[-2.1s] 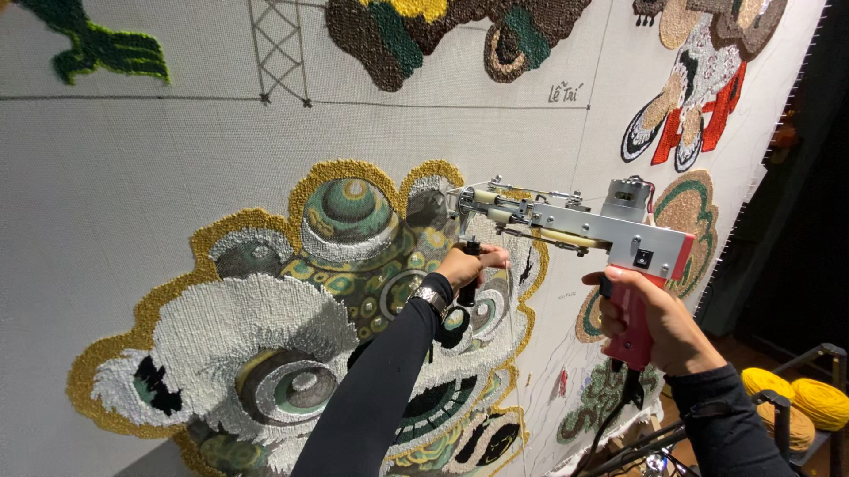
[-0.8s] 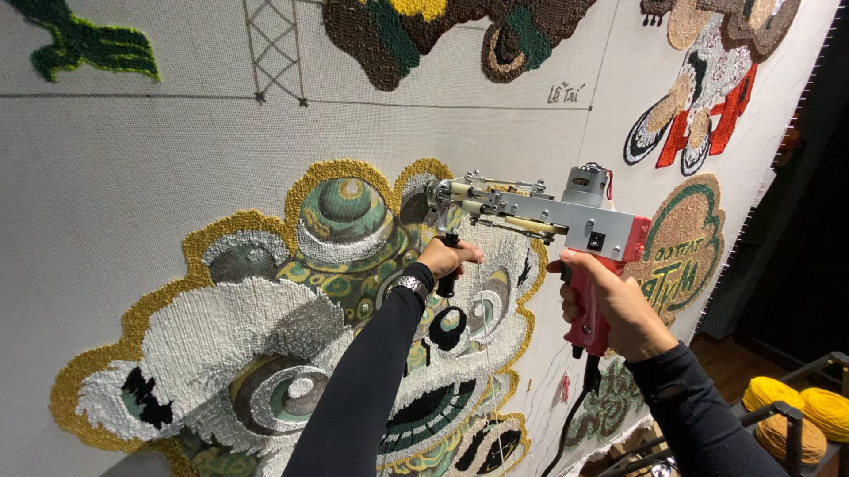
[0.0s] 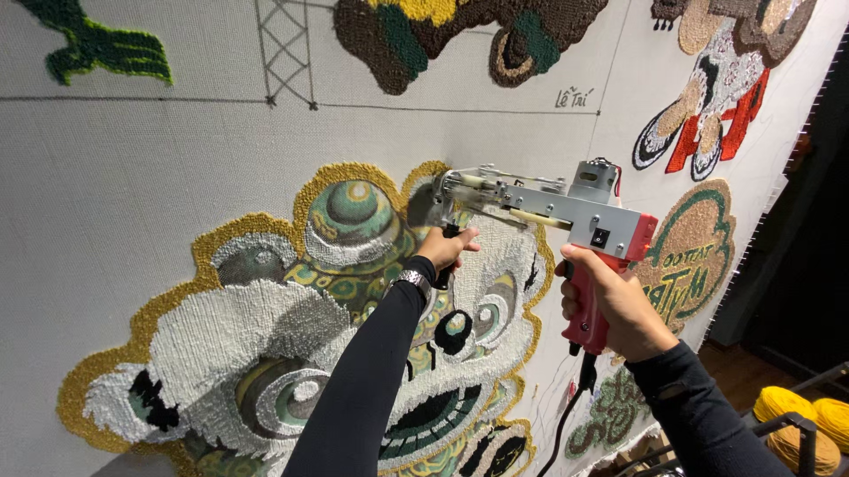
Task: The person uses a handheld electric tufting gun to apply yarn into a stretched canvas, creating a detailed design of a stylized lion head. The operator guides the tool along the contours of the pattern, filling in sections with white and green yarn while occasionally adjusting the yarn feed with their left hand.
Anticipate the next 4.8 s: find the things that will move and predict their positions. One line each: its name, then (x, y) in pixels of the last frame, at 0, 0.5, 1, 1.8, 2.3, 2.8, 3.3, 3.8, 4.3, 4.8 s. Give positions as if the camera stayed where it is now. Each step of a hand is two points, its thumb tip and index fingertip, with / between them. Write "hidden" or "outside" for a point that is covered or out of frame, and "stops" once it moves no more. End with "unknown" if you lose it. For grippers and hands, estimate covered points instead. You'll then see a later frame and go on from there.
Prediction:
silver and red electric tufting gun: (570, 212) (597, 224) (632, 241) (616, 240) (587, 229) (569, 222) (576, 214) (614, 225) (632, 245) (626, 246)
left hand: (475, 231)/(472, 237) (501, 237)/(504, 231) (525, 262)/(524, 263) (511, 260)/(512, 263) (496, 248)/(495, 255) (478, 234)/(486, 243) (479, 226)/(484, 234) (511, 241)/(514, 242) (522, 258)/(523, 264) (518, 266)/(517, 273)
right hand: (569, 252)/(568, 267) (600, 265)/(577, 273) (639, 287)/(614, 292) (623, 281)/(596, 294) (590, 270)/(571, 282) (569, 262)/(566, 283) (572, 252)/(568, 272) (620, 267)/(591, 276) (640, 288)/(611, 299) (631, 288)/(602, 303)

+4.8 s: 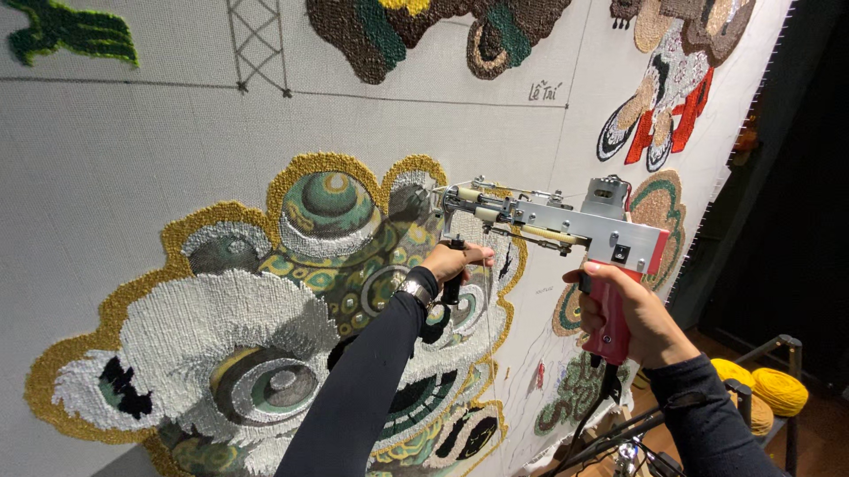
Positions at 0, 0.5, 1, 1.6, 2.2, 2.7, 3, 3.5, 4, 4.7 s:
silver and red electric tufting gun: (588, 229) (577, 222) (540, 209) (539, 202) (581, 224) (595, 248) (522, 255) (437, 313) (416, 318) (426, 318)
left hand: (489, 251)/(489, 259) (483, 247)/(482, 258) (457, 229)/(457, 237) (451, 215)/(453, 226) (486, 229)/(490, 226) (487, 255)/(493, 256) (440, 279)/(445, 274) (380, 355)/(382, 351) (365, 367)/(365, 363) (370, 372)/(370, 370)
right hand: (591, 267)/(566, 282) (580, 260)/(559, 275) (541, 246)/(531, 262) (533, 237)/(531, 257) (583, 263)/(560, 269) (605, 283)/(581, 293) (559, 246)/(601, 216) (433, 177)/(437, 174) (432, 172)/(436, 178) (434, 190)/(426, 170)

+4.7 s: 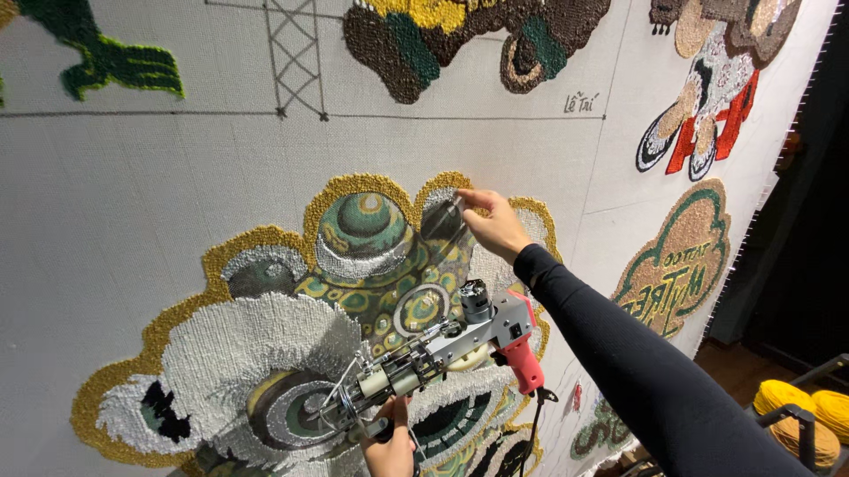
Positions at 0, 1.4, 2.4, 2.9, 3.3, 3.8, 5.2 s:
silver and red electric tufting gun: (458, 344) (585, 370) (658, 342) (655, 266) (644, 256) (639, 255) (568, 243)
left hand: (401, 402)/(401, 399) (483, 411)/(490, 411) (532, 354)/(534, 358) (527, 281)/(535, 282) (517, 270)/(525, 275) (514, 267)/(521, 272) (456, 257)/(443, 265)
right hand: (466, 214)/(458, 194) (620, 390)/(619, 418) (680, 383)/(655, 402) (670, 305)/(663, 325) (657, 295)/(638, 315) (649, 291)/(629, 312) (576, 284)/(572, 293)

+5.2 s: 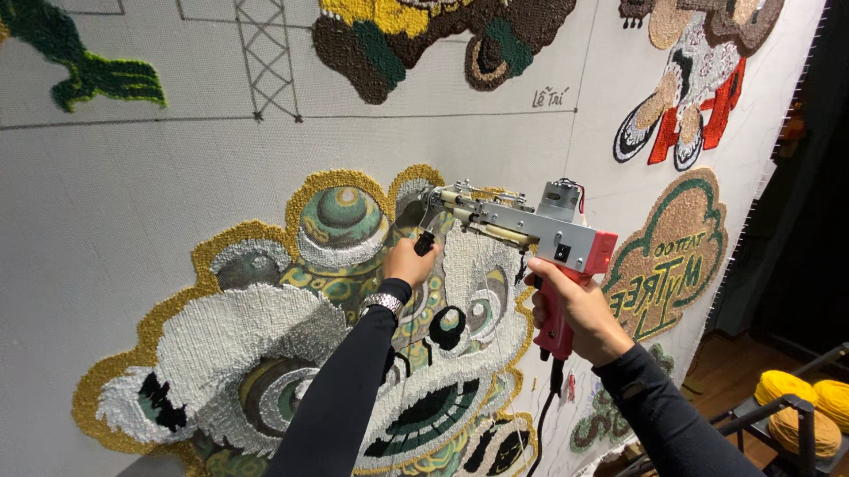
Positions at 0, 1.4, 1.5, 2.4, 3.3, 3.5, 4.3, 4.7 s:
silver and red electric tufting gun: (537, 231) (526, 214) (525, 215) (571, 229) (599, 241) (595, 238) (566, 228) (540, 220)
left hand: (439, 247)/(427, 256) (439, 233)/(431, 249) (439, 233)/(432, 244) (482, 241)/(485, 238) (498, 258)/(505, 263) (494, 263)/(499, 270) (482, 255)/(480, 260) (463, 236)/(460, 242)
right hand: (534, 265)/(534, 275) (523, 254)/(527, 270) (526, 254)/(531, 270) (573, 270)/(559, 271) (607, 280)/(583, 289) (602, 275)/(579, 287) (568, 268)/(556, 281) (538, 256)/(537, 267)

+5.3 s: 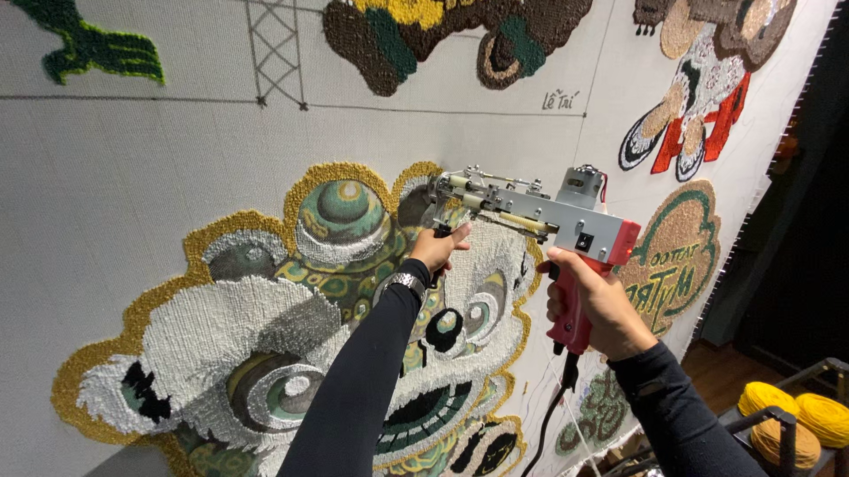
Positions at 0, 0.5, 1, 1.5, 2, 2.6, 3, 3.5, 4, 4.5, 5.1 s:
silver and red electric tufting gun: (556, 217) (610, 236) (616, 258) (617, 257) (604, 248) (584, 235) (551, 229) (550, 221) (553, 220) (569, 231) (632, 265)
left hand: (468, 227)/(462, 234) (512, 249)/(514, 250) (519, 275)/(520, 277) (514, 273)/(514, 277) (504, 277)/(504, 281) (497, 255)/(497, 258) (472, 240)/(475, 253) (469, 231)/(470, 244) (469, 230)/(468, 245) (485, 240)/(484, 248) (523, 271)/(524, 274)
right hand: (554, 257)/(546, 272) (614, 278)/(591, 284) (628, 304)/(610, 311) (626, 300)/(609, 309) (612, 286)/(586, 302) (589, 275)/(570, 289) (552, 264)/(548, 279) (549, 255)/(540, 271) (549, 253)/(541, 271) (566, 266)/(549, 279) (637, 303)/(608, 312)

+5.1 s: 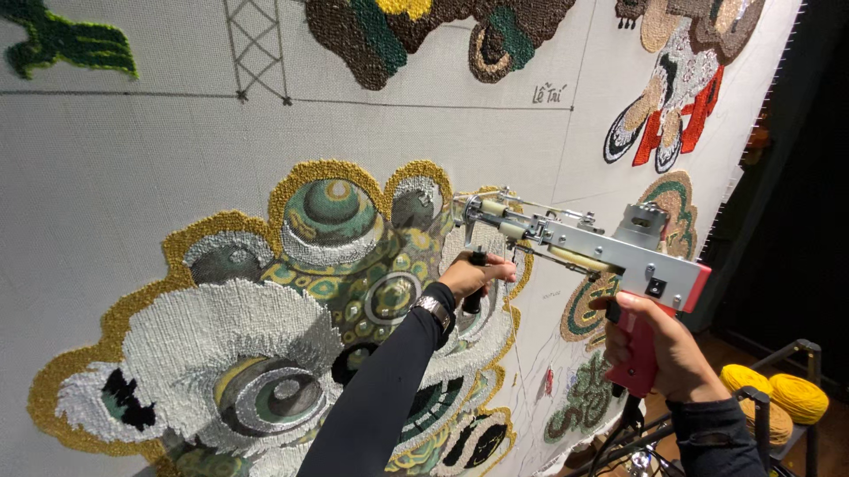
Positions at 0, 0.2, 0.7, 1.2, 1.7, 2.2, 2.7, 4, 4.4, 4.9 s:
silver and red electric tufting gun: (618, 258) (608, 260) (595, 259) (597, 259) (589, 253) (543, 237) (534, 230) (530, 218) (531, 220) (516, 227)
left hand: (510, 266)/(510, 270) (504, 268)/(507, 275) (496, 274)/(496, 283) (497, 269)/(494, 279) (492, 265)/(490, 273) (464, 248)/(458, 256) (456, 238)/(452, 250) (453, 221)/(450, 241) (454, 219)/(451, 238) (450, 218)/(443, 236)
right hand: (624, 296)/(596, 306) (617, 300)/(591, 311) (602, 298)/(576, 311) (603, 297)/(575, 311) (593, 290)/(569, 306) (544, 273)/(534, 289) (534, 267)/(533, 284) (529, 253)/(529, 268) (527, 259)/(525, 275) (519, 271)/(530, 242)

